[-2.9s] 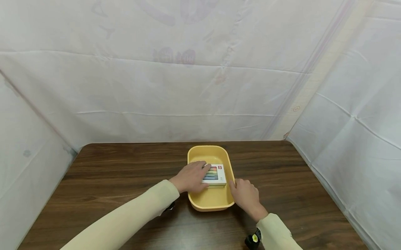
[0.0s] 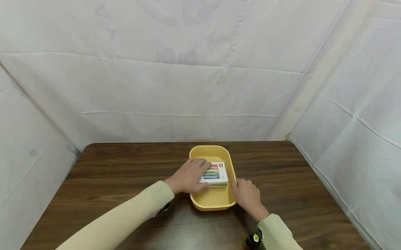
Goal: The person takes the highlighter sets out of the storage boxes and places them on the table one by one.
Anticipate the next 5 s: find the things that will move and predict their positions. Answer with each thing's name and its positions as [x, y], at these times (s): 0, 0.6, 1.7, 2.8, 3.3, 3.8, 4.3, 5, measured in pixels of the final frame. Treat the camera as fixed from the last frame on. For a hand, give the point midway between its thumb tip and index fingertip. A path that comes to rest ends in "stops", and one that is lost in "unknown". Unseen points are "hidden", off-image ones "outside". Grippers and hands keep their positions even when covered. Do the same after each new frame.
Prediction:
white highlighter box: [210, 172] [209, 173] [206, 171] [200, 171] [198, 171] [195, 170] [192, 169] [188, 169]
left hand: [206, 175] [205, 175] [202, 174] [197, 173] [195, 172] [192, 173] [189, 172] [185, 171]

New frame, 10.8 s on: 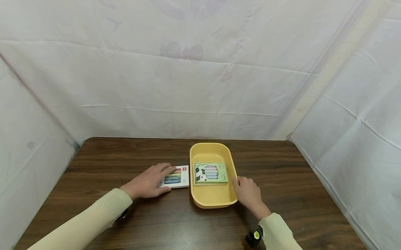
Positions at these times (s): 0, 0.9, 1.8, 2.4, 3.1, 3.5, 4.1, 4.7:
left hand: [168, 178] [171, 182] [175, 192] [172, 190] [172, 189] [173, 189] [173, 187] [173, 184]

